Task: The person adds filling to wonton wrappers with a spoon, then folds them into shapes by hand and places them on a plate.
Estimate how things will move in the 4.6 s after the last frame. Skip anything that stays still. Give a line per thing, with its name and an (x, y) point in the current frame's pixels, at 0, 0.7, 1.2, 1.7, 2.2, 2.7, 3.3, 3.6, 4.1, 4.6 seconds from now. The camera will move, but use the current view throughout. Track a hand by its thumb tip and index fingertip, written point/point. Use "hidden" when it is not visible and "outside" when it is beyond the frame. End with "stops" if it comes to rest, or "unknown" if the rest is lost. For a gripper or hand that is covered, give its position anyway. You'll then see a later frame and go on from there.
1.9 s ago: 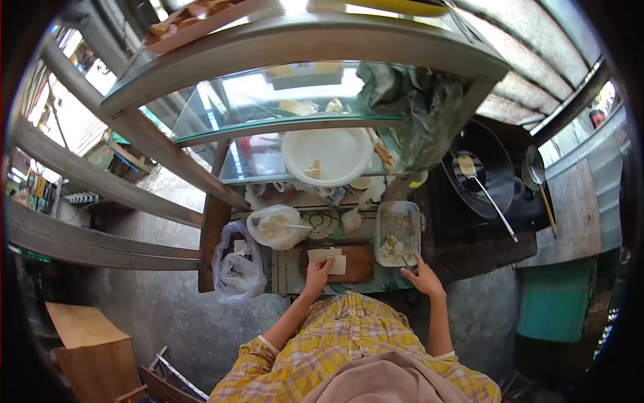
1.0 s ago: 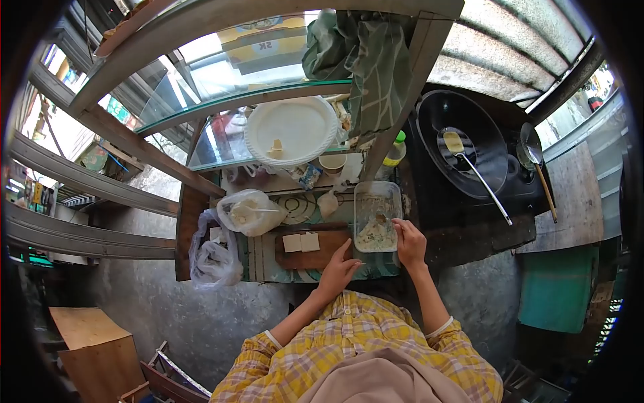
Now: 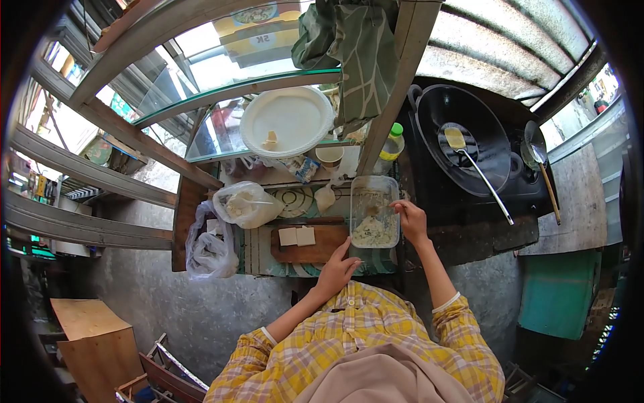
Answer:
metal spoon with gold handle: (383, 209) (380, 215) (368, 220) (378, 213) (391, 210) (380, 216) (375, 214) (372, 218) (373, 224) (383, 229)
right hand: (397, 204)/(393, 204) (394, 203)/(392, 211) (372, 215)/(375, 218) (386, 213)/(386, 213) (403, 203)/(400, 207) (393, 210)/(391, 211) (379, 208)/(379, 209) (377, 206)/(378, 211) (383, 210)/(381, 220) (410, 222)/(401, 229)

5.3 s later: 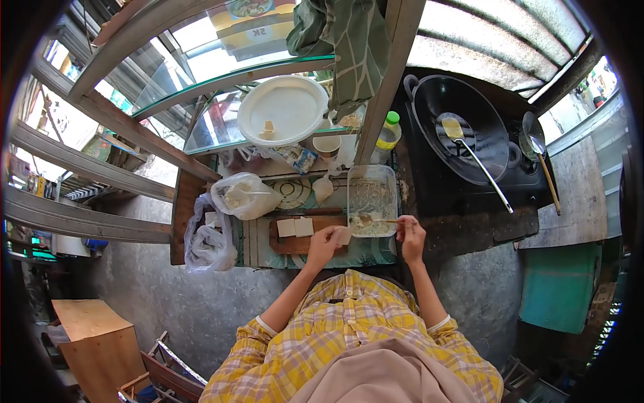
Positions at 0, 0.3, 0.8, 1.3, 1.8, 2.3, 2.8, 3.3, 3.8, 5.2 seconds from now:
metal spoon with gold handle: (383, 221) (375, 213) (369, 212) (364, 211) (366, 214) (375, 218) (382, 219) (400, 220) (390, 223) (392, 224)
left hand: (339, 230)/(344, 230) (357, 257)/(360, 253) (360, 263)/(359, 260) (359, 264)/(357, 263) (358, 264)/(356, 263) (357, 265)/(355, 263) (359, 265)/(356, 263) (350, 243)/(351, 239) (359, 259)/(362, 255) (356, 257)/(358, 253)
right hand: (409, 218)/(398, 221) (388, 213)/(383, 214) (383, 210)/(377, 213) (378, 213)/(373, 212) (378, 210)/(374, 212) (394, 207)/(384, 216) (406, 217)/(395, 219) (431, 221)/(418, 223) (397, 221)/(389, 222) (409, 225)/(402, 229)

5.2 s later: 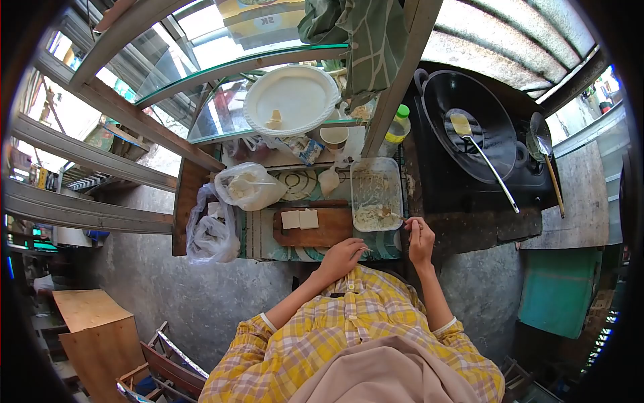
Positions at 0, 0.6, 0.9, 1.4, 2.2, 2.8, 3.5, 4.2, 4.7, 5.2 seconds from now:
metal spoon with gold handle: (399, 219) (403, 221) (409, 217) (399, 223) (417, 210) (396, 212) (387, 218) (401, 203) stops
square wonton wrapper: hidden hidden hidden hidden (361, 239) (360, 202) stops
left hand: (362, 252)/(364, 247) (360, 253)/(362, 248) (359, 253)/(362, 248) (359, 253)/(362, 249) (356, 239)/(358, 235) (349, 197)/(359, 199) stops
right hand: (416, 221)/(409, 224) (436, 217)/(424, 223) (443, 214)/(431, 219) (414, 217)/(408, 224) (453, 211)/(438, 217) (432, 228)/(420, 225) (394, 244)/(394, 236) (444, 222)/(424, 223) stops

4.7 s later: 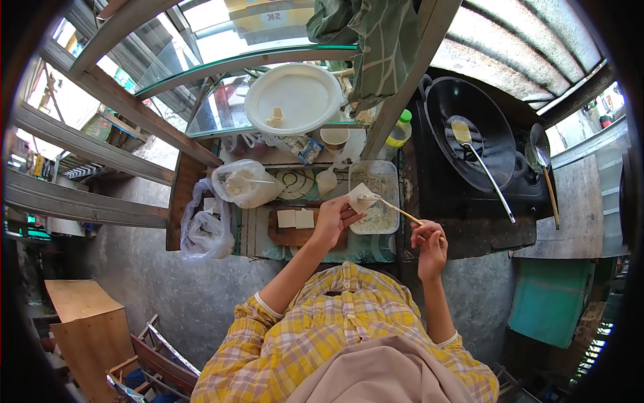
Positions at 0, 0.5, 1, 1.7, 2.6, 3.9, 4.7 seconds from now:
metal spoon with gold handle: (399, 210) (400, 211) (394, 215) (389, 213) (389, 212) (402, 207) (401, 224)
square wonton wrapper: (361, 198) (358, 201) (359, 201) (359, 203) (360, 203) (365, 198) (364, 217)
left hand: (346, 195)/(356, 196) (345, 197)/(354, 198) (344, 199)/(356, 199) (342, 201)/(353, 202) (343, 201)/(354, 201) (346, 196)/(360, 195) (351, 203)/(367, 207)

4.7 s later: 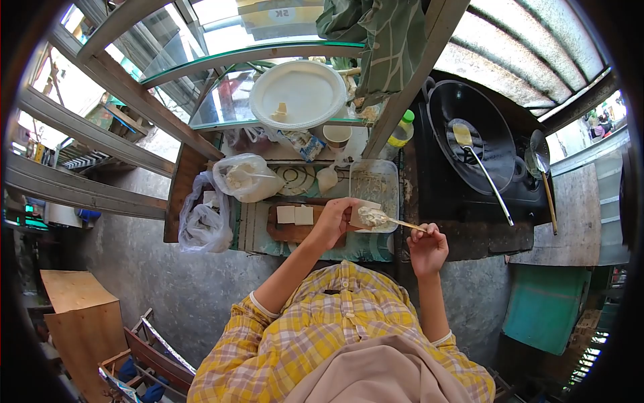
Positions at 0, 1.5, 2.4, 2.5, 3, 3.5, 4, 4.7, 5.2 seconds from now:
metal spoon with gold handle: (401, 223) (405, 214) (398, 215) (398, 215) (395, 216) (395, 214) (389, 216) (401, 224) (401, 224)
square wonton wrapper: (364, 214) (361, 206) (357, 206) (357, 206) (360, 208) (360, 207) (347, 198) (364, 219) (364, 219)
left hand: (352, 200)/(368, 204) (349, 197)/(362, 197) (343, 199)/(356, 201) (343, 199)/(356, 201) (345, 200)/(357, 202) (346, 200)/(357, 202) (330, 195)/(343, 188) (359, 206)/(369, 201) (356, 202)/(368, 198)
right hand: (436, 232)/(431, 235) (452, 224)/(433, 225) (457, 233)/(425, 228) (458, 234)/(425, 229) (448, 237)/(416, 230) (458, 237)/(423, 229) (424, 220)/(402, 224) (372, 231)/(371, 212) (368, 231)/(368, 210)

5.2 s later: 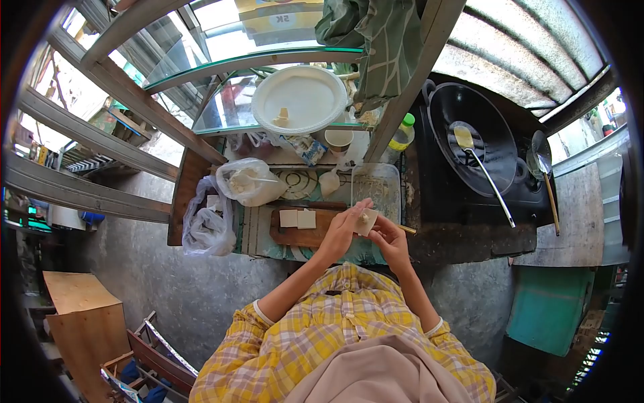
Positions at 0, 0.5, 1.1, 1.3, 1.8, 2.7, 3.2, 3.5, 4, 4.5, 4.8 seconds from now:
square wonton wrapper: (365, 222) (367, 224) (365, 225) (366, 225) (370, 217) (374, 199) (372, 197) (373, 198) (376, 196) (378, 202) (378, 205)
left hand: (357, 205)/(369, 201) (362, 206)/(377, 207) (361, 202)/(366, 193) (361, 203)/(366, 192) (356, 205)/(356, 193) (360, 206)/(367, 192) (356, 206)/(360, 187) (357, 209)/(365, 193) (365, 209)/(366, 193) (367, 216)/(366, 198) (366, 217)/(367, 201)
right hand: (369, 234)/(369, 213) (368, 233)/(371, 215) (369, 232)/(365, 218) (368, 232)/(363, 218) (380, 218)/(375, 207) (385, 210)/(386, 194) (387, 210)/(398, 188) (384, 210)/(399, 186) (387, 207)/(406, 187) (384, 211)/(407, 188) (382, 216)/(408, 193)

